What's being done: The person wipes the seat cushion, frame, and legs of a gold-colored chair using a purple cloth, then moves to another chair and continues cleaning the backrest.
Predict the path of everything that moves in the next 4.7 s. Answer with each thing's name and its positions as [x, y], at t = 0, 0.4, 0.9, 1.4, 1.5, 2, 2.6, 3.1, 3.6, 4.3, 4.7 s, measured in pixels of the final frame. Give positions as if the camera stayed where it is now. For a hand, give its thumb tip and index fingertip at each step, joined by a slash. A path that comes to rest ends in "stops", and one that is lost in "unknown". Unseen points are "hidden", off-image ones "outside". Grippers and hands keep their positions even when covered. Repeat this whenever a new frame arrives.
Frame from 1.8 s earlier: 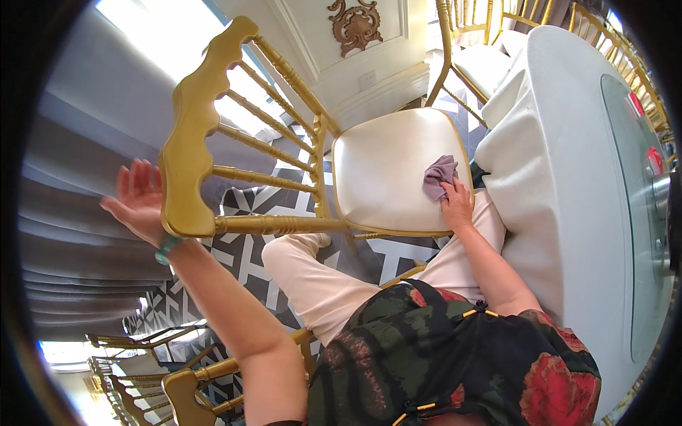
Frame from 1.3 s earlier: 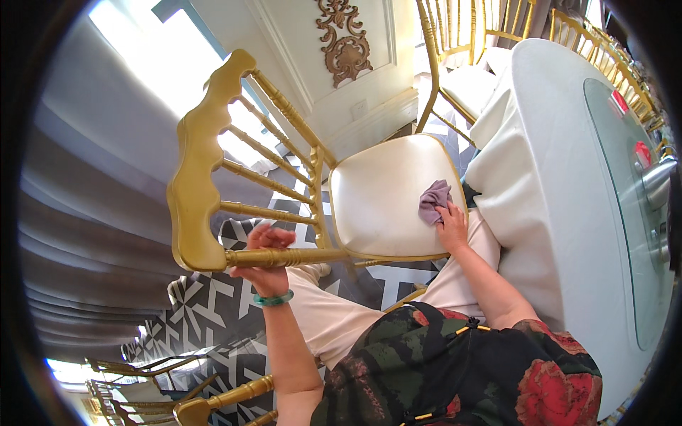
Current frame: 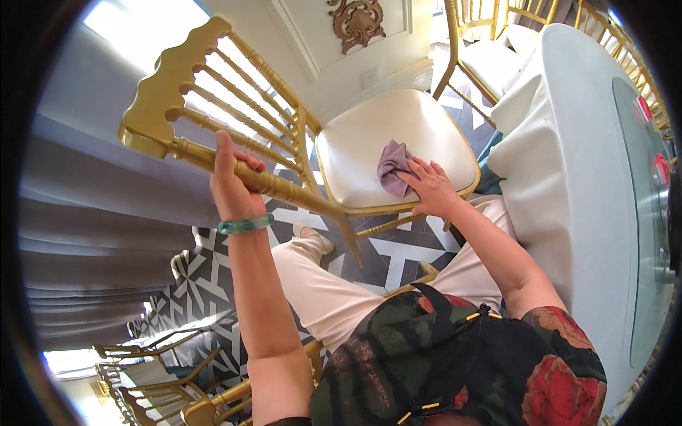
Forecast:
purple cloth: [394, 168] [406, 176] [384, 141] [275, 141] [295, 158] [350, 218] [353, 227] [352, 201] [407, 185] [375, 208] [457, 166]
gold chair with white seat cushion: [354, 154] [361, 158] [336, 148] [344, 144] [345, 144] [342, 149] [336, 152] [339, 146] [341, 143] stops
left hand: [217, 137]/[236, 160] [209, 149]/[236, 171] [208, 76]/[213, 91] [208, 64]/[222, 78] [210, 57]/[225, 75] [208, 52]/[221, 72] [209, 48]/[225, 69] [204, 51]/[219, 67] [203, 53]/[213, 66] [210, 58]/[212, 75] [207, 59]/[210, 76]
right hand: [417, 209]/[401, 175] [428, 209]/[412, 180] [405, 166]/[389, 142] [294, 156]/[287, 148] [304, 174]/[297, 165] [346, 234]/[343, 234] [354, 252]/[349, 248] [365, 201]/[362, 191] [422, 193]/[416, 177] [390, 213]/[378, 200] [469, 159]/[463, 151]

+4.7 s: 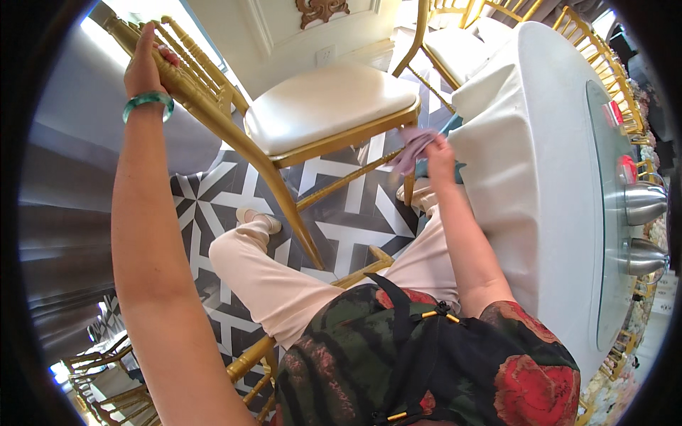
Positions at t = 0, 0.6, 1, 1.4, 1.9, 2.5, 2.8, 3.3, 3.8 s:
purple cloth: [415, 148] [408, 176] [412, 130] [406, 145] [411, 149] [405, 196] [399, 190] [400, 174] [306, 231]
gold chair with white seat cushion: [293, 115] [302, 109] [307, 108] [302, 109] [309, 109] [306, 114] [305, 114] [293, 113] [277, 118]
left hand: [157, 24]/[158, 43] [150, 27]/[150, 49] [147, 29]/[148, 52] [139, 33]/[141, 56] [132, 36]/[134, 59] [126, 46]/[131, 67] [134, 42]/[137, 64] [139, 38]/[142, 57] [151, 14]/[160, 29]
right hand: [427, 141]/[421, 132] [415, 166]/[417, 165] [401, 133]/[417, 120] [403, 152]/[409, 139] [417, 125]/[401, 133] [417, 181]/[405, 183] [418, 183]/[410, 177] [403, 167]/[393, 162] [304, 238]/[304, 230]

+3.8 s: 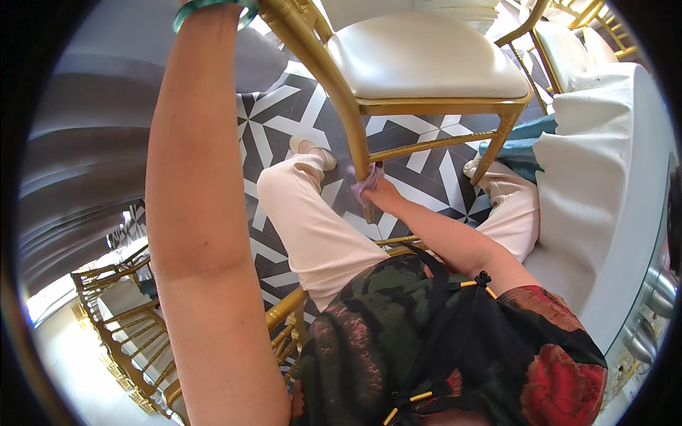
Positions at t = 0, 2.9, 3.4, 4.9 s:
purple cloth: [365, 183] [369, 183] [352, 157] [494, 132]
right hand: [362, 190]/[363, 181] [374, 186]/[366, 172] [361, 164]/[351, 160] [501, 141]/[503, 132]

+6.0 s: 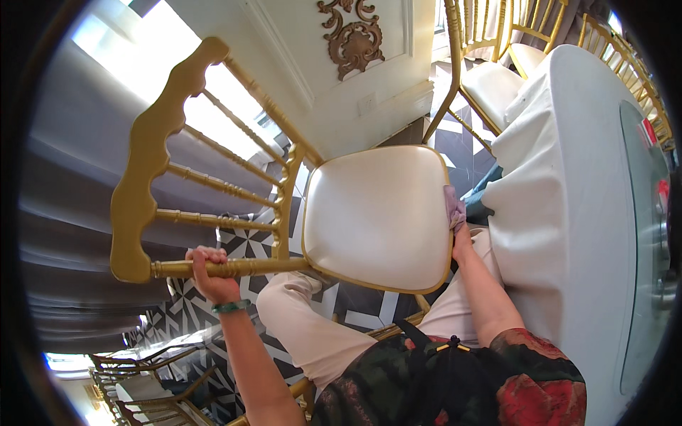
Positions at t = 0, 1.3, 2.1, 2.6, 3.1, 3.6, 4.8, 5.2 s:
purple cloth: [454, 209] [401, 206] [432, 151] [404, 167] [389, 158] [412, 186] [378, 135] [394, 138]
gold chair with white seat cushion: [339, 216] [325, 202] [329, 190] [330, 183] [337, 174] [335, 177] [307, 203] [308, 212]
left hand: [196, 251]/[202, 260] [224, 226]/[203, 225] [384, 229]/[363, 188] [377, 235]/[357, 197] [365, 233]/[347, 192] [368, 236]/[349, 194] [394, 226]/[369, 191] [311, 224]/[283, 212]
right hand: [460, 208]/[444, 205] [409, 204]/[397, 205] [421, 163]/[422, 153] [402, 179]/[400, 164] [384, 158]/[382, 152] [416, 180]/[412, 180] [376, 134]/[379, 123] [391, 140]/[391, 130]

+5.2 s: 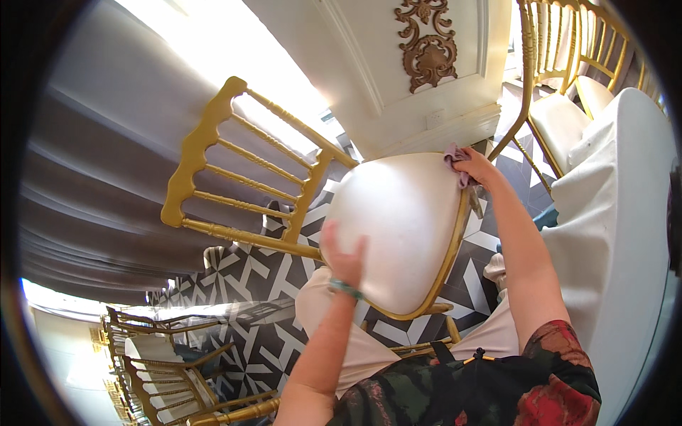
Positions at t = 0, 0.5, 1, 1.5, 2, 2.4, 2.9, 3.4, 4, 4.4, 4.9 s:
purple cloth: [457, 163] [483, 179] [497, 249] [493, 279] [488, 291] [487, 267] [481, 290] [464, 296] [460, 295] [453, 300] [449, 301]
gold chair with white seat cushion: [360, 224] [373, 227] [381, 248] [386, 240] [394, 229] [392, 232] [398, 236] [387, 228] [381, 230] [381, 231] [384, 235]
left hand: [361, 239]/[336, 222] [246, 232]/[249, 238] [253, 223]/[257, 230] [265, 181]/[263, 185] [287, 145]/[283, 147] [330, 228]/[314, 227] [347, 269]/[330, 264] [331, 255]/[316, 248] [327, 258]/[320, 253] [327, 260]/[315, 252] [425, 218]/[391, 198]
right hand: [454, 165]/[455, 154] [482, 183]/[481, 165] [493, 248]/[492, 239] [493, 272]/[490, 267] [489, 278]/[486, 273] [487, 257]/[480, 255] [477, 277]/[471, 275] [460, 285]/[454, 282] [455, 286]/[452, 281] [448, 291]/[447, 287] [447, 293]/[446, 288]

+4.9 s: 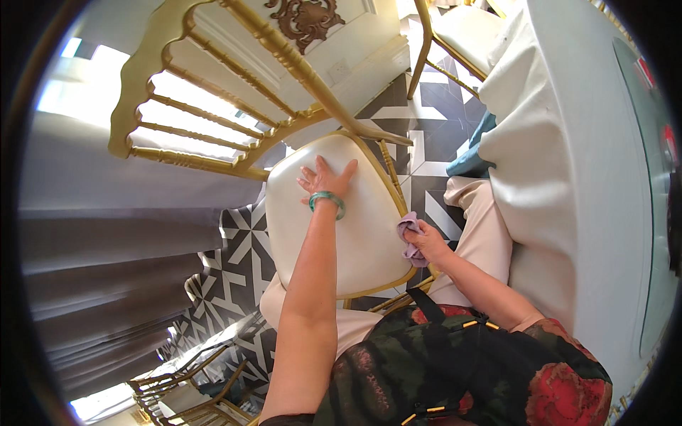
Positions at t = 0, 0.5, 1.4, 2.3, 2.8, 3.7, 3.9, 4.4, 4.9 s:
purple cloth: [410, 237] [404, 241] [395, 211] [378, 187] [388, 149] [341, 136] [360, 128] [380, 137] [387, 189]
gold chair with white seat cushion: [320, 197] [334, 195] [328, 186] [322, 194] [324, 188] [331, 181] [330, 175] [326, 176] [328, 186]
left hand: [354, 165]/[315, 159] [357, 126]/[336, 129] [341, 127]/[330, 130] [331, 127]/[322, 131] [336, 127]/[325, 129] [336, 135]/[330, 134] [333, 135]/[327, 131] [329, 136]/[322, 134] [333, 127]/[326, 127]
right hand: [404, 231]/[403, 227] [396, 237]/[399, 232] [389, 204]/[385, 209] [378, 190]/[383, 182] [385, 144]/[386, 142] [342, 127]/[340, 129] [360, 123]/[359, 124] [383, 127]/[377, 130] [385, 188]/[387, 188]

